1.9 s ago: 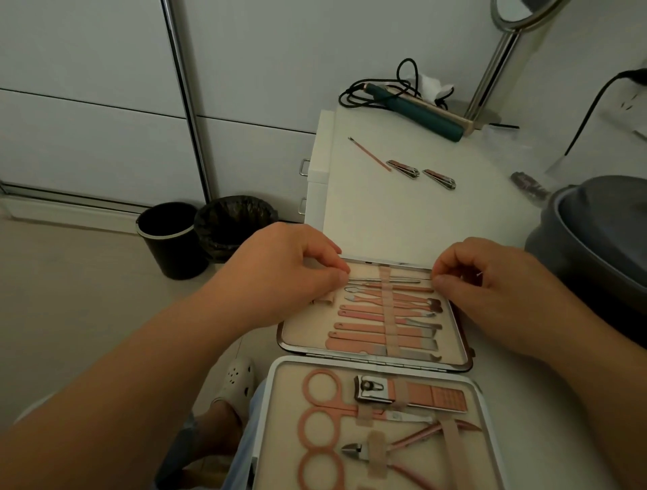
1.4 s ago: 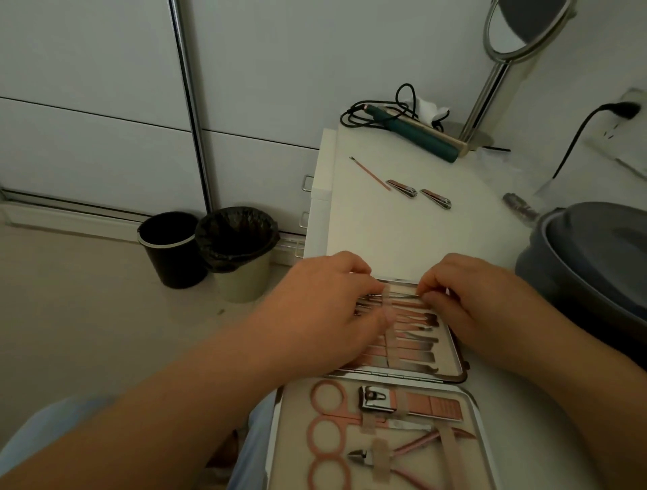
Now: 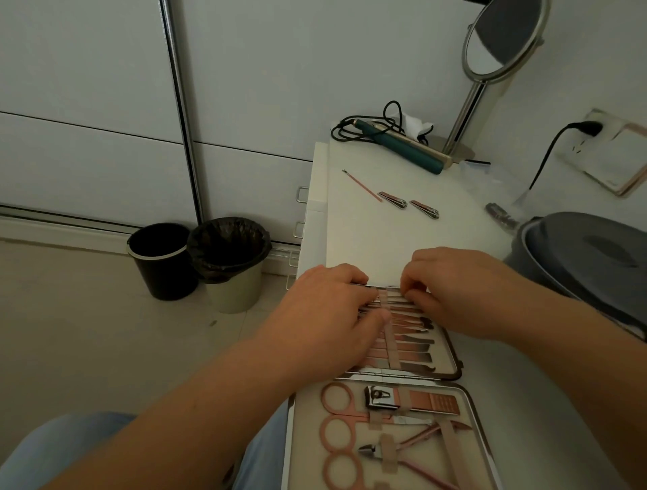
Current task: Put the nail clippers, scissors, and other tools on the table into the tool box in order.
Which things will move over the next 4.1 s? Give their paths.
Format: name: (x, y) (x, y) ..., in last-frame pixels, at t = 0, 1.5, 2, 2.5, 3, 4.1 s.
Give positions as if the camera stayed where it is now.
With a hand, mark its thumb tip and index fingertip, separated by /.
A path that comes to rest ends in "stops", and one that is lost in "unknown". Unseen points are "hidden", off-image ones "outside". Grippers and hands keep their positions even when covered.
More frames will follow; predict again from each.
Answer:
cream manicure tool case: (382, 384) (369, 360) (380, 368) (379, 380) (372, 400) (372, 401)
thin pink manicure pick: (362, 185) (354, 182) (344, 182) (416, 273) (441, 319) (398, 306)
thin silver manicure pick: (392, 297) (381, 306) stops
left hand: (394, 301)/(391, 285) (320, 284)/(343, 281) (320, 287)/(342, 284) (316, 287)/(325, 275) (314, 296)/(334, 293) (313, 294)/(333, 291)
right hand: (394, 283)/(390, 287) (374, 188)/(378, 193) (364, 197)/(368, 203) (443, 289)/(440, 296) (479, 320)/(475, 340) (423, 305)/(419, 301)

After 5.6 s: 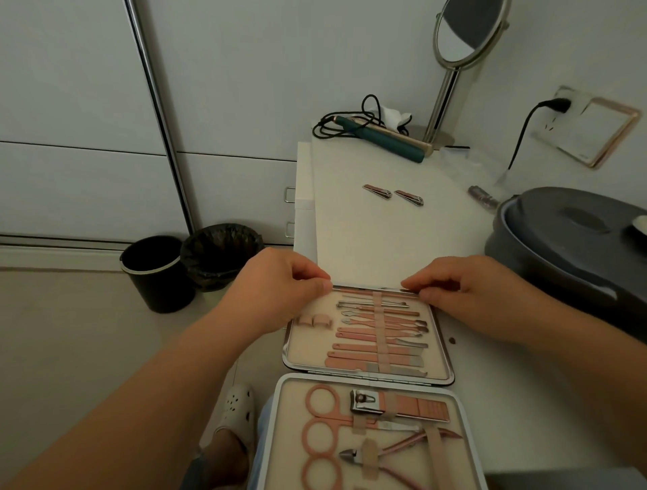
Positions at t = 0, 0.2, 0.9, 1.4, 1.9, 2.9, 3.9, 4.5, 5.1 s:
cream manicure tool case: (368, 379) (368, 380) (380, 372) (390, 366) (389, 361) (391, 383) (390, 377) stops
thin pink manicure pick: (376, 295) (376, 295) (371, 288) (362, 282) stops
small pink nail clipper: (378, 191) (378, 191) (378, 191) (378, 191) (372, 189) (345, 282) (314, 282) (318, 300) (322, 325)
left hand: (336, 278)/(338, 282) (334, 276)/(337, 279) (323, 270)/(337, 269) (320, 291)/(326, 275) (320, 291)/(325, 273) (324, 262)/(337, 280) (319, 331)/(308, 294) (317, 333)/(308, 297) (321, 328)/(311, 296)
right hand: (412, 290)/(390, 283) (410, 291)/(397, 288) (402, 277)/(395, 282) (376, 227)/(374, 219) (382, 192)/(386, 198) (353, 278)/(343, 278) (307, 254)/(297, 250) (304, 273)/(287, 272) (305, 296)/(295, 301)

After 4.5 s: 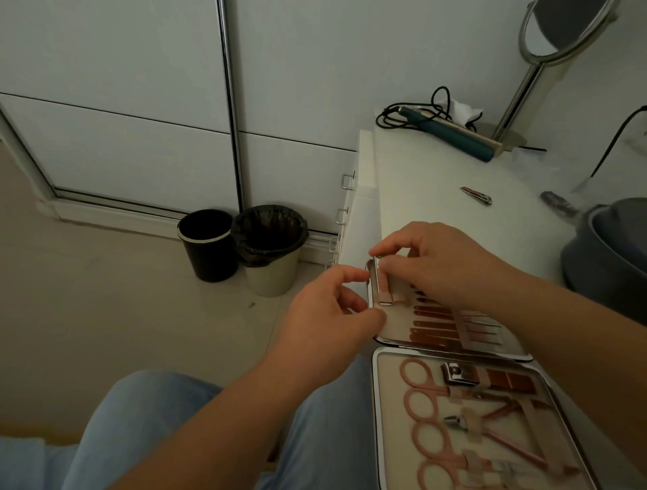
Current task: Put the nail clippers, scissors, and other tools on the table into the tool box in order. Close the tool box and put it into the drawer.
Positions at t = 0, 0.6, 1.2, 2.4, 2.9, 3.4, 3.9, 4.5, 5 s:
cream manicure tool case: (457, 362) (462, 365) (458, 353) (464, 351) (463, 355) (465, 353) (464, 353) (469, 355) (481, 375)
small pink nail clipper: (383, 283) (386, 306) (399, 293) stops
small pink nail clipper: (477, 195) (477, 195) hidden (441, 245) (429, 268) (416, 268) (415, 292) (416, 301) (427, 314)
left hand: (383, 313)/(380, 277) (388, 308)/(384, 276) (411, 280)/(411, 264) (416, 283)/(416, 268) (404, 280)/(408, 271) (403, 276)/(412, 270) (401, 277)/(409, 270) (400, 275)/(409, 267) (394, 364)/(427, 347)
right hand: (374, 254)/(357, 251) (377, 276)/(365, 279) (457, 202)/(466, 206) (446, 221)/(444, 216) (427, 240)/(427, 237) (412, 239)/(404, 237) (400, 262)/(388, 258) (417, 267)/(394, 250) outside/(536, 396)

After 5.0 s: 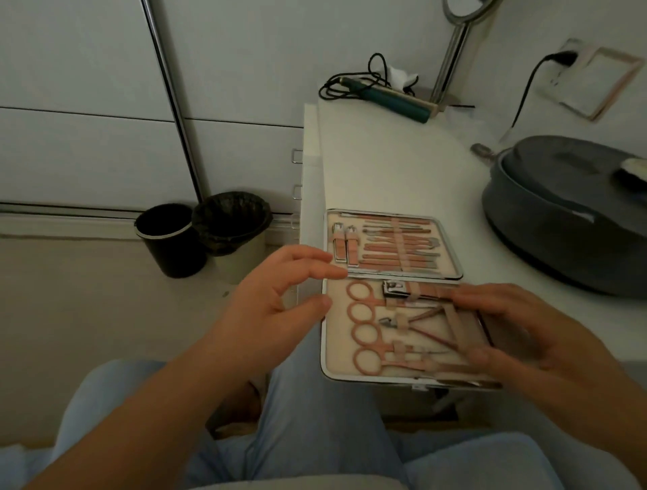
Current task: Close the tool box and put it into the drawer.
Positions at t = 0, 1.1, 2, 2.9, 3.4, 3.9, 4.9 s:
cream manicure tool case: (399, 288) (393, 236) (396, 261) (395, 259) (396, 217) (386, 226) (391, 254)
left hand: (332, 295)/(353, 272) (358, 222)/(340, 190) (389, 190)/(380, 204) (397, 192)/(391, 190) (384, 220)/(390, 195) (372, 268)/(385, 242) (204, 259)/(206, 260)
right hand: (468, 365)/(437, 293) (422, 199)/(427, 212) (428, 213)/(422, 196) (405, 203)/(402, 206) (406, 229)/(405, 207) (412, 257)/(404, 246) (286, 180)/(292, 177)

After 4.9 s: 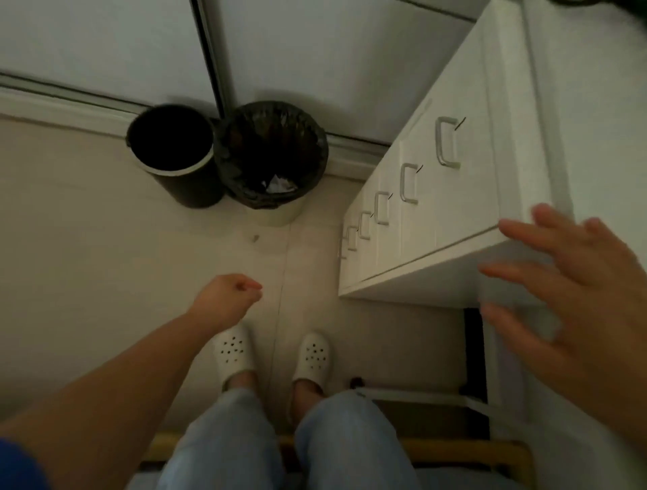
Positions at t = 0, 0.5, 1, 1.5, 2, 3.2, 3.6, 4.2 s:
white drawer with metal handle: (460, 141) (460, 141) (460, 141) (460, 141) (460, 141) (399, 130) (404, 119) (402, 119)
left hand: (261, 292)/(263, 290) outside outside outside (457, 79)/(448, 99) (336, 83)/(334, 84) (338, 63)/(330, 79) (521, 46)/(508, 61)
right hand: (483, 307)/(476, 266) (532, 310)/(512, 287) outside (635, 282)/(614, 255) (438, 167)/(442, 173) (315, 118)/(303, 115) (303, 128)/(293, 118) outside

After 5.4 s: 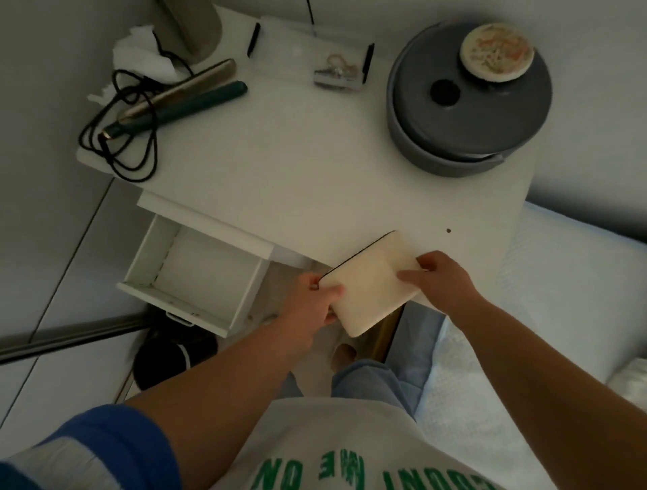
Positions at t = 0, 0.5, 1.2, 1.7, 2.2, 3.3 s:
cream manicure tool case: (371, 283) (244, 309) (190, 272) (208, 273) (173, 273) hidden
white drawer with metal handle: (197, 278) (197, 278) (197, 278) (197, 278) (197, 278) (211, 241)
left hand: (344, 287)/(333, 278) (203, 293)/(208, 279) (156, 264)/(172, 252) (177, 264)/(189, 249) (134, 261)/(146, 250) (150, 226)/(164, 220)
right hand: (396, 268)/(412, 255) (262, 318)/(284, 316) (196, 294)/(202, 297) (203, 285)/(227, 292) (201, 298)/(218, 285) (250, 249)/(256, 260)

